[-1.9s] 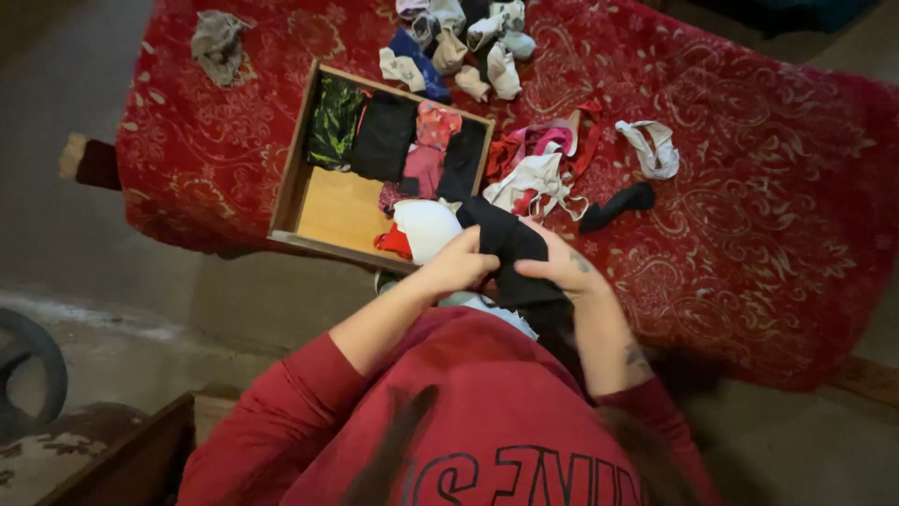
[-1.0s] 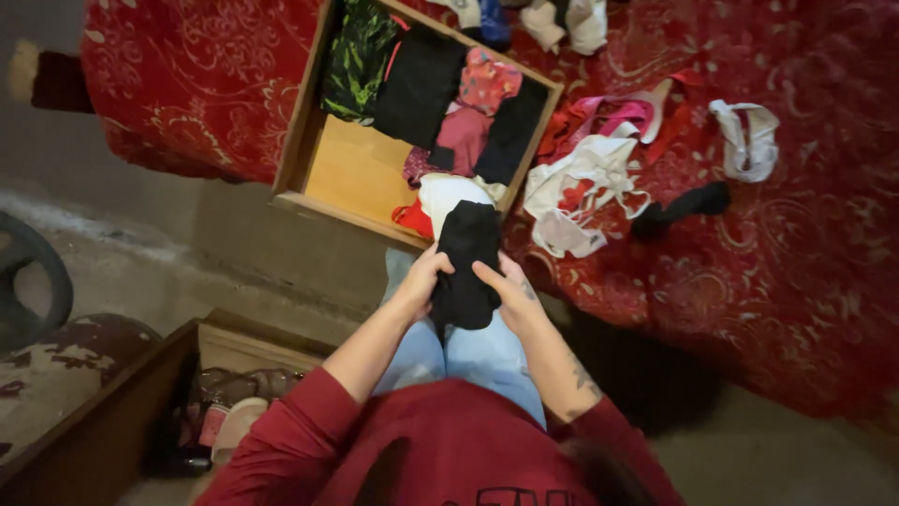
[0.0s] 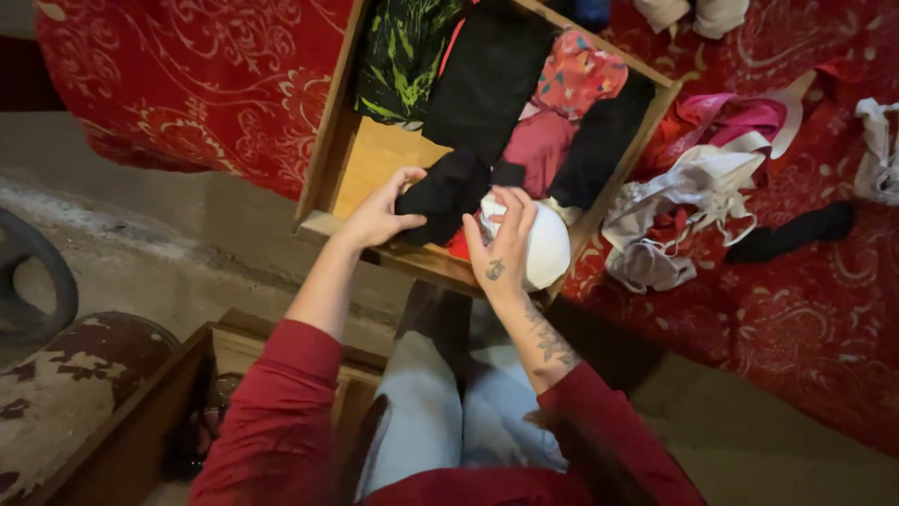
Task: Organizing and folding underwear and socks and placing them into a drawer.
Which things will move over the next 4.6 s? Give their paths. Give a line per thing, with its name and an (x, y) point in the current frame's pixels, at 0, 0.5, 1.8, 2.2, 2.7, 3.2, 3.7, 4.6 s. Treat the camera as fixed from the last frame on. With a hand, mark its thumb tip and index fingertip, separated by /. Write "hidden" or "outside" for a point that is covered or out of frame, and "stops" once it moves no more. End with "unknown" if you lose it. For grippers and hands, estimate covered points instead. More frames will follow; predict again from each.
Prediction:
black underwear: (442, 197) (432, 228) (405, 196) (457, 223) stops
white lace underwear: (660, 197) (660, 197) (660, 197) (660, 197) (739, 195) (810, 306) (889, 305) (732, 397)
pale pink ankle sock: (649, 267) (649, 267) (649, 267) (677, 268) (821, 279) (823, 306) (825, 335) (825, 335)
left hand: (422, 223)/(426, 177) (439, 208)/(454, 203) (437, 245)/(429, 224) (619, 253)/(633, 236) (782, 255)/(797, 249) (780, 380)/(813, 374) (810, 327)/(859, 326) (898, 454)/outside
right hand: (468, 218)/(498, 187) (462, 244)/(463, 223) (523, 271)/(523, 267) (663, 278)/(720, 259) (796, 305)/(805, 298) outside outside outside

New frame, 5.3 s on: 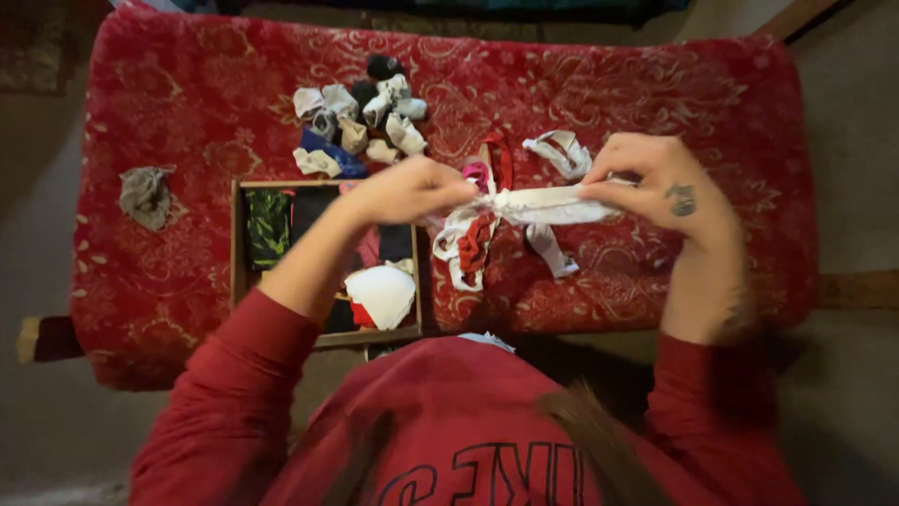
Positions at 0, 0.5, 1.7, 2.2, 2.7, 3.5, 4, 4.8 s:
white lace underwear: (513, 208) (522, 227) (537, 207) (516, 190) (502, 110) (466, 102) (402, 144) (494, 213)
left hand: (470, 198)/(456, 209) (471, 227)/(454, 248) (523, 185)/(530, 182) (472, 182)/(474, 191) (368, 93)/(346, 73) (311, 69)/(306, 36) (328, 39)/(330, 22) (464, 204)/(485, 189)
right hand: (585, 197)/(588, 191) (608, 178)/(605, 176) (552, 157)/(547, 150) (599, 141)/(597, 139) (638, 119)/(641, 116) (664, 82)/(675, 63) (539, 282)/(523, 293) (482, 149)/(485, 148)

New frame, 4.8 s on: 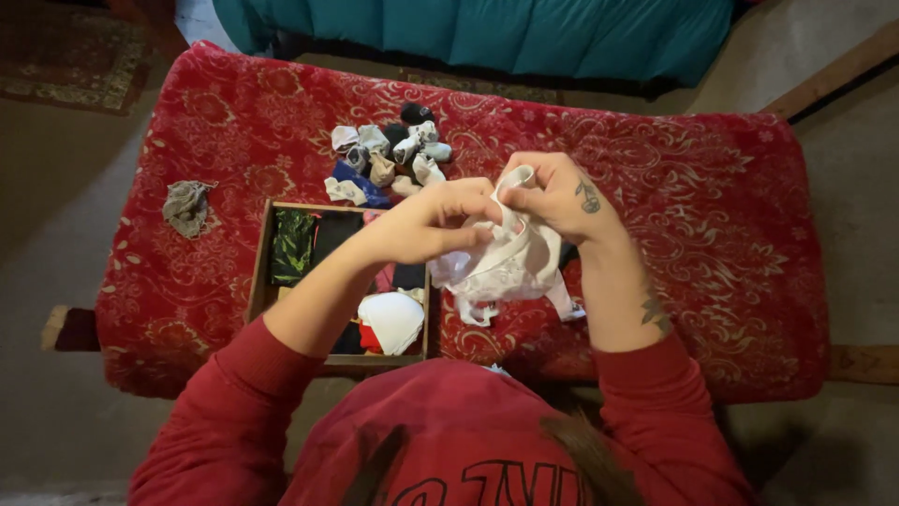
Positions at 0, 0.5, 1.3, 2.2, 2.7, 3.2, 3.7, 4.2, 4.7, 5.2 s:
white lace underwear: (506, 256) (511, 239) (456, 270) (364, 303) (348, 310) (323, 313) (280, 302) (266, 294) (272, 298) (282, 302)
plain white thong: (475, 309) (475, 309) (475, 309) (475, 309) (475, 309) (475, 309) (475, 309) (475, 309) (475, 309) (449, 202)
left hand: (482, 242)/(502, 230) (474, 244)/(485, 204) (433, 237)/(435, 204) (360, 302)/(369, 294) (328, 315)/(319, 306) (326, 316)/(321, 301) (271, 298)/(260, 289) (261, 298)/(245, 282) (275, 312)/(273, 308) (300, 324)/(289, 315)
right hand: (502, 195)/(504, 195) (531, 232)/(519, 192) (478, 267)/(463, 262) (387, 288)/(405, 259) (360, 306)/(361, 303) (321, 305)/(320, 304) (333, 311)/(333, 312) (282, 312)/(292, 309) (329, 313)/(328, 316) (457, 304)/(458, 299)

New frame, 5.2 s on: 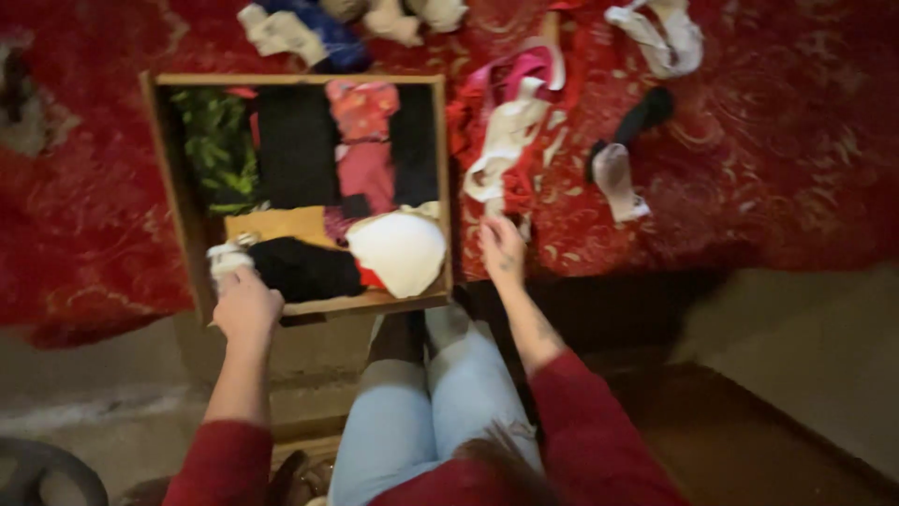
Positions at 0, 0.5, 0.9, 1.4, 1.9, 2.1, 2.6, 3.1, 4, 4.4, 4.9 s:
white lace underwear: (230, 264) (239, 284) stops
plain white thong: (506, 148) (523, 156) (626, 170) (615, 208) (572, 272) (494, 284) (434, 276) (400, 328) (374, 369) (406, 326) (347, 355)
left hand: (269, 290)/(248, 278) (471, 269)/(464, 253) (624, 233)/(607, 171) (619, 207)/(623, 202) (413, 341)/(391, 341) (307, 392)/(278, 337) (135, 352)/(149, 312) (143, 405)/(190, 403) (93, 407)/(135, 422) (188, 332)/(236, 337) (351, 378)/(360, 357)
right hand: (484, 228)/(485, 219) (537, 166)/(541, 160) (701, 181)/(667, 151) (692, 183)/(664, 166) (789, 176)/(750, 185) (712, 256)/(692, 183) (754, 322)/(779, 212) (621, 262)/(617, 246) (531, 329)/(521, 308) (581, 313)/(588, 296) (487, 321)/(474, 311)

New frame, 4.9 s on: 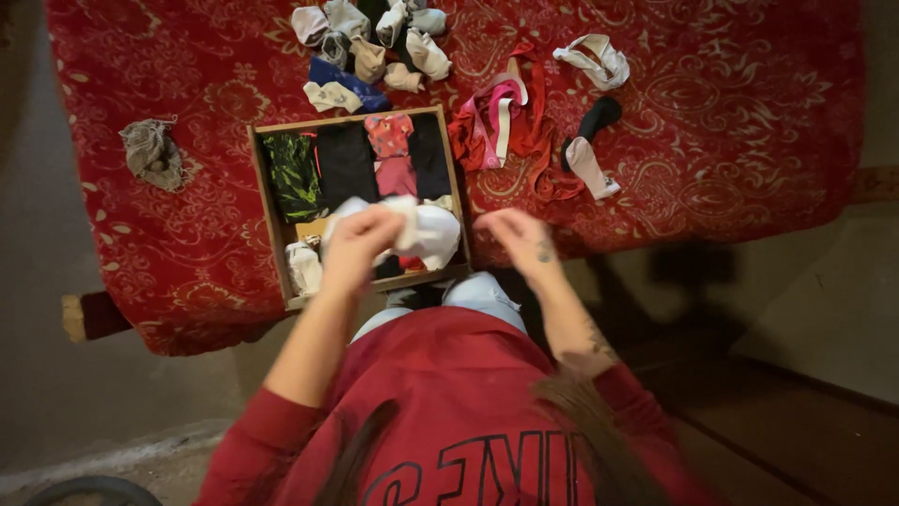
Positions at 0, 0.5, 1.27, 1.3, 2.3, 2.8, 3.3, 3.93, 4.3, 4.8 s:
plain white thong: (393, 225) (411, 222) (503, 211) (503, 210) (480, 200) (466, 197) (434, 180) (420, 197) (462, 224) (458, 249)
left hand: (396, 223)/(401, 219) (440, 242)/(417, 242) (460, 232)/(465, 209) (461, 231)/(463, 210) (426, 198)/(432, 206) (340, 222)/(315, 227) (315, 190)/(284, 184) (283, 225)/(269, 206) (426, 275)/(438, 220) (466, 234)/(473, 206)
right hand: (489, 222)/(481, 222) (422, 199)/(423, 211) (542, 214)/(534, 185) (544, 214)/(535, 187) (546, 172)/(550, 168) (596, 195)/(612, 194) (578, 151)/(593, 144) (558, 141)/(564, 135) (465, 177)/(472, 154) (517, 149)/(521, 152)

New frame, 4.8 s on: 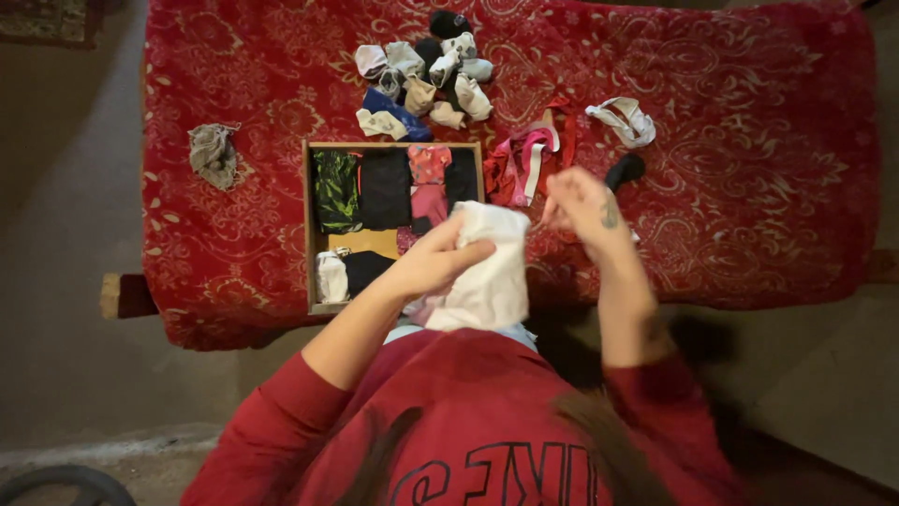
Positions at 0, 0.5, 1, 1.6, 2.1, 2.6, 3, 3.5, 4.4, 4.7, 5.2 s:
plain white thong: (485, 267) (466, 242) (468, 249) (468, 241) (446, 263) (456, 263) (447, 266) (454, 277) (429, 274) (376, 278) (318, 255)
left hand: (495, 254)/(502, 230) (483, 248)/(475, 188) (456, 261)/(428, 196) (442, 243)/(443, 225) (435, 237)/(420, 215) (456, 261)/(455, 249) (444, 269)/(439, 246) (439, 281)/(444, 247) (422, 267)/(415, 247) (357, 269)/(338, 256) (344, 270)/(331, 250)
right hand: (546, 185)/(549, 188) (508, 228)/(473, 215) (492, 226)/(467, 221) (489, 238)/(483, 220) (466, 255)/(475, 224) (464, 259)/(506, 215) (462, 261)/(488, 215) (489, 237)/(466, 220) (450, 256)/(434, 249) (390, 270)/(379, 266) (320, 250)/(327, 248)

